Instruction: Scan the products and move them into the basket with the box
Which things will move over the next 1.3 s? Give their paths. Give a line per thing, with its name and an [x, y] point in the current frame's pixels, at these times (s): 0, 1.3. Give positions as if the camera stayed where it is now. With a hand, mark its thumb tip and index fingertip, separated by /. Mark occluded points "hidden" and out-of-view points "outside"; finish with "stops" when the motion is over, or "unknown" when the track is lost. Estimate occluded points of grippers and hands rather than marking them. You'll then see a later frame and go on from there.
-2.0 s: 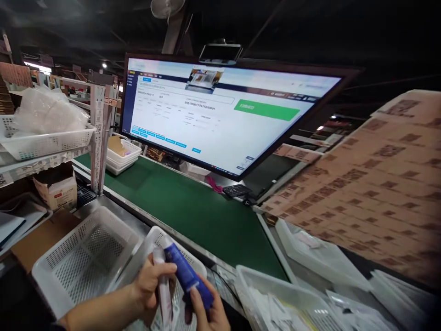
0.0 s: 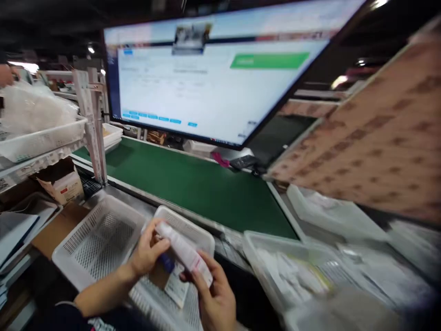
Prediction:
blue cosmetic tube: [165, 260] [165, 251]
left hand: [168, 242]/[166, 227] [158, 252]/[154, 240]

